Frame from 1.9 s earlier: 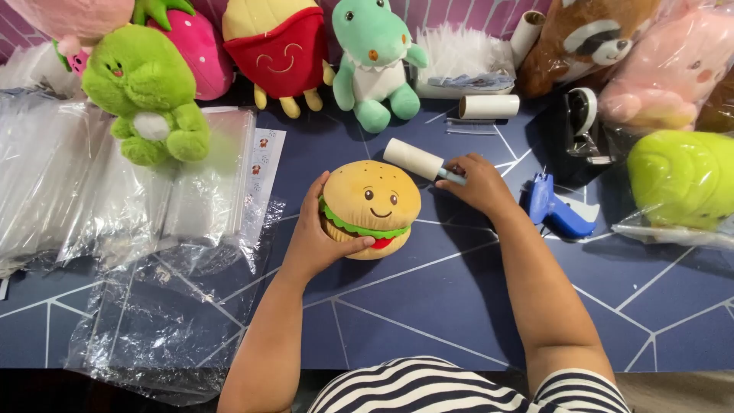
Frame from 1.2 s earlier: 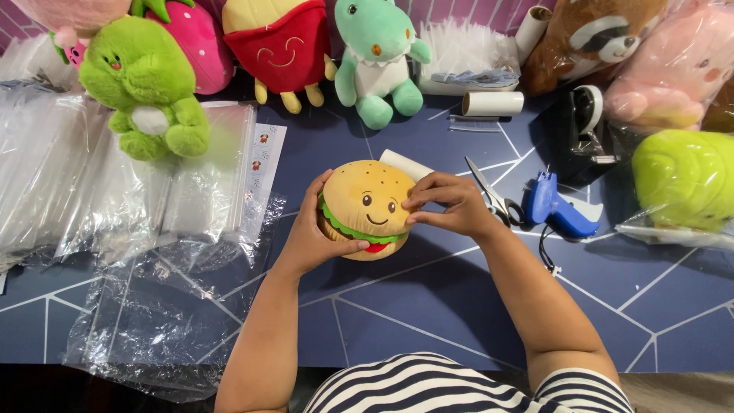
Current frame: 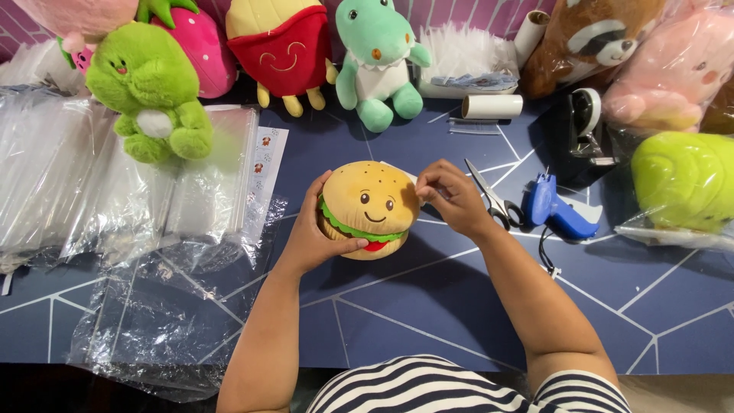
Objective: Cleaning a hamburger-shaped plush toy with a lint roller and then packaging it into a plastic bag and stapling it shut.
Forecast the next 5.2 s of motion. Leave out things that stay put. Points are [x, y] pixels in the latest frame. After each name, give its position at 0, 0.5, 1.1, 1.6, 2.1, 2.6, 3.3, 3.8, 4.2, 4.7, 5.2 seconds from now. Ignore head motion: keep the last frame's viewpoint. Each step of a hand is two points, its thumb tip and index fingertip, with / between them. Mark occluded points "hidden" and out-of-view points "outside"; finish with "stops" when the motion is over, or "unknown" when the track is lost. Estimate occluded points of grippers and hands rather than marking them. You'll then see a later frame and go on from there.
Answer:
black-handled scissors: [492, 198] [492, 198] [492, 198] [492, 198] [492, 198] [492, 198] [492, 202] [518, 193] [440, 230] [435, 240] [435, 240]
left hand: [367, 249]/[328, 174] [367, 249]/[327, 174] [365, 250]/[328, 174] [364, 251]/[327, 175] [364, 238]/[313, 169] [366, 244]/[317, 172] [366, 255]/[328, 176] [369, 244]/[321, 166] [380, 242]/[331, 168] [388, 241]/[336, 172] [388, 242]/[335, 172]
right hand: [417, 188]/[415, 189] [426, 178]/[423, 179] [404, 204]/[414, 178] [404, 237]/[408, 172] [412, 192]/[401, 170] [508, 224]/[508, 215] [514, 226]/[508, 198] [488, 222]/[507, 181] [425, 263]/[442, 233] [423, 268]/[438, 246] [424, 267]/[440, 246]

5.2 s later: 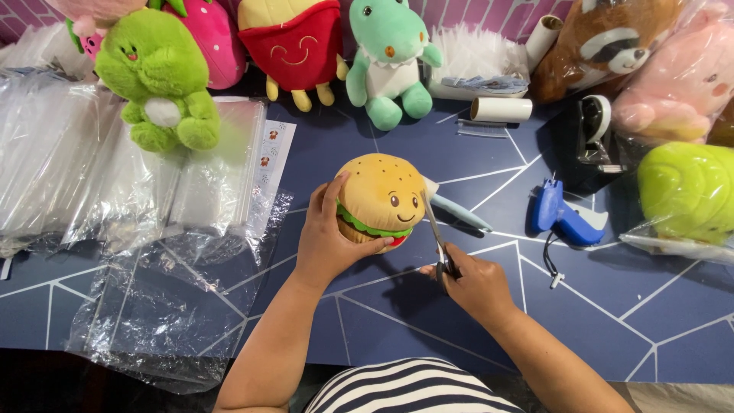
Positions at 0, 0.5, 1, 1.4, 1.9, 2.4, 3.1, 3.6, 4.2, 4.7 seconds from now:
black-handled scissors: [439, 243] [456, 238] [444, 242] [442, 240] [453, 240] [442, 243] [445, 241] [450, 244] [444, 247] [489, 229]
left hand: [393, 244]/[343, 171] [392, 244]/[341, 171] [393, 245]/[344, 173] [393, 246]/[344, 174] [391, 245]/[344, 174] [391, 247]/[345, 174] [392, 245]/[344, 173] [391, 246]/[344, 174] [387, 250]/[346, 175] [361, 257]/[339, 173]
right hand: [427, 270]/[444, 249] [438, 264]/[455, 243] [429, 269]/[449, 246] [429, 267]/[451, 246] [434, 266]/[453, 250] [427, 270]/[446, 255] [429, 267]/[449, 252] [433, 265]/[451, 255] [428, 269]/[447, 257] [461, 244]/[475, 227]

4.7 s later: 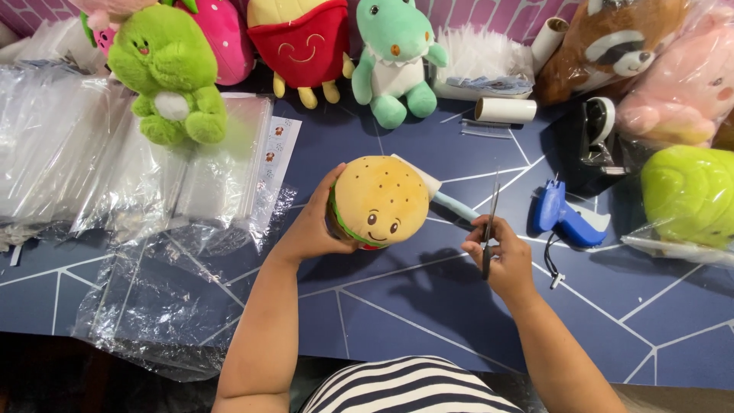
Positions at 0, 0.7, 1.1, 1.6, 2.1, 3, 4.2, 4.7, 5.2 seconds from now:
hamburger plush toy: [378, 202] [375, 198] [375, 199] [377, 200] [376, 199] [367, 199] [371, 200] [386, 218] [388, 218]
black-handled scissors: [490, 227] [454, 237] [440, 237] [436, 233] [435, 234] [505, 200] [492, 214] stops
left hand: [362, 251]/[342, 168] [373, 247]/[331, 159] [377, 249]/[343, 165] [381, 249]/[347, 170] [381, 245]/[344, 167] [373, 227]/[328, 164] [377, 229]/[331, 166] [345, 198]/[346, 170] [342, 201]/[346, 181]
right hand: [462, 242]/[476, 226] [437, 255]/[449, 241] [432, 254]/[449, 237] [430, 249]/[444, 234] [430, 250]/[445, 237] [506, 230]/[519, 209] [396, 225]/[422, 179] [423, 226]/[428, 180] [402, 267]/[435, 179]

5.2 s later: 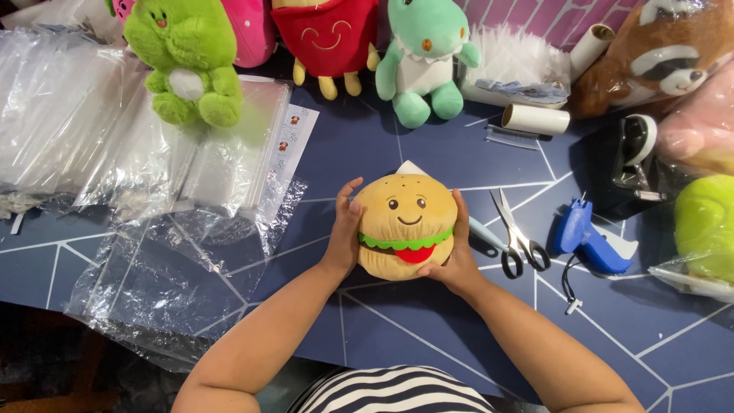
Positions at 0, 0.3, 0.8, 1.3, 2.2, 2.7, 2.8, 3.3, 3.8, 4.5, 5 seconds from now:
hamburger plush toy: [405, 226] [407, 224] [405, 221] [398, 210] [366, 195] [364, 195] [363, 197] [368, 206] [370, 206] [367, 204] [370, 196]
lint roller with light blue handle: [470, 226] [470, 226] [470, 226] [470, 226] [432, 194] [447, 181] [430, 189] [400, 254] [393, 247] [437, 210] [432, 222]
left hand: [358, 203]/[364, 181] [379, 287]/[368, 172] [385, 269]/[366, 170] [368, 252]/[355, 163] [334, 205]/[328, 146] [328, 203]/[329, 144] [332, 207]/[330, 146] [330, 202]/[333, 151] [336, 206]/[339, 153] [336, 199]/[336, 152] [334, 194]/[330, 152]
right hand: [415, 280]/[459, 189] [428, 269]/[465, 187] [425, 265]/[463, 187] [411, 256]/[471, 192] [438, 219]/[458, 194] [481, 208]/[472, 207] [475, 219]/[460, 213] [454, 259]/[441, 251] [441, 255]/[437, 250] [479, 223]/[457, 234] [463, 223]/[447, 241]

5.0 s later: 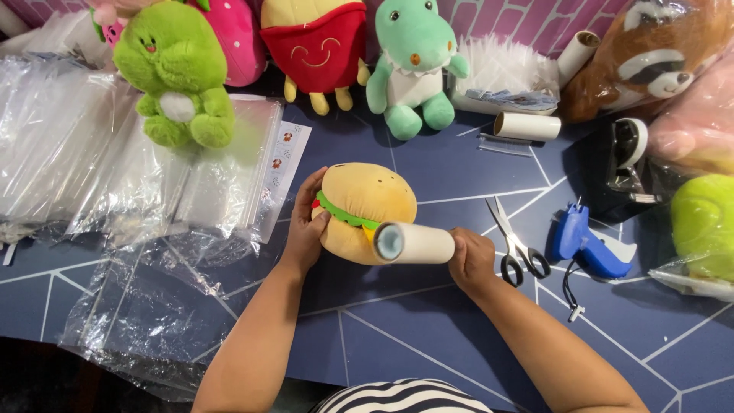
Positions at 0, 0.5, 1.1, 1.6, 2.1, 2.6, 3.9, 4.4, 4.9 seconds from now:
hamburger plush toy: [365, 212] [369, 211] [370, 209] [370, 209] [369, 207] [357, 187] [371, 198] [372, 202] [382, 207]
lint roller with light blue handle: [427, 244] [417, 250] [415, 253] [415, 252] [432, 215] [415, 232] [414, 234] [431, 213] [442, 199]
left hand: [328, 212]/[323, 170] [331, 211]/[328, 172] [330, 206]/[328, 169] [335, 209]/[328, 171] [339, 222]/[319, 177] [362, 230]/[309, 170] [374, 245]/[336, 181] [380, 253]/[342, 187] [380, 260]/[354, 197]
right hand: [460, 236]/[445, 254] [448, 237]/[441, 256] [447, 238]/[437, 253] [445, 238]/[438, 254] [462, 220]/[447, 243] [445, 227]/[446, 249] [445, 230]/[444, 248] [464, 218]/[453, 241] [472, 214]/[459, 234]

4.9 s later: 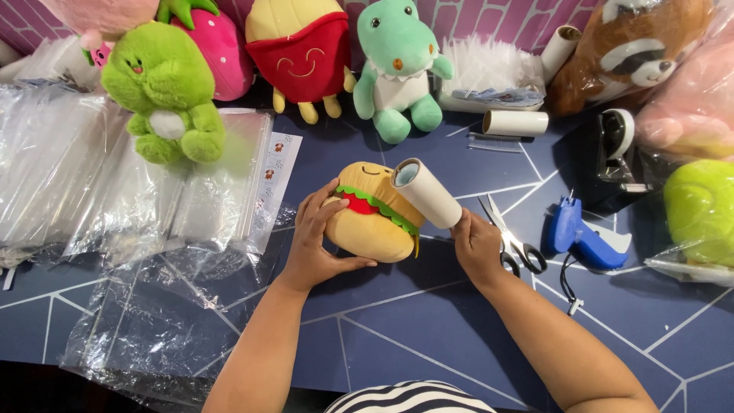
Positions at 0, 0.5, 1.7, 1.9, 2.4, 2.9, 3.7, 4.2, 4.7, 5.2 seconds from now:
lint roller with light blue handle: [435, 201] [441, 201] [443, 192] [431, 204] [442, 212] [438, 221] [452, 217] [420, 244] [411, 251] [413, 251]
left hand: [376, 265]/[346, 204] [375, 265]/[352, 208] [361, 258]/[343, 203] [353, 249]/[332, 201] [357, 250]/[339, 204] [357, 248]/[339, 203] stops
right hand: [466, 214]/[455, 234] [473, 210]/[456, 235] [474, 205]/[458, 230] [461, 215]/[451, 234] [473, 221]/[454, 239] [468, 227]/[449, 246] [482, 224]/[463, 242] [450, 231]/[440, 252] [442, 237]/[439, 259] [441, 239]/[433, 254]

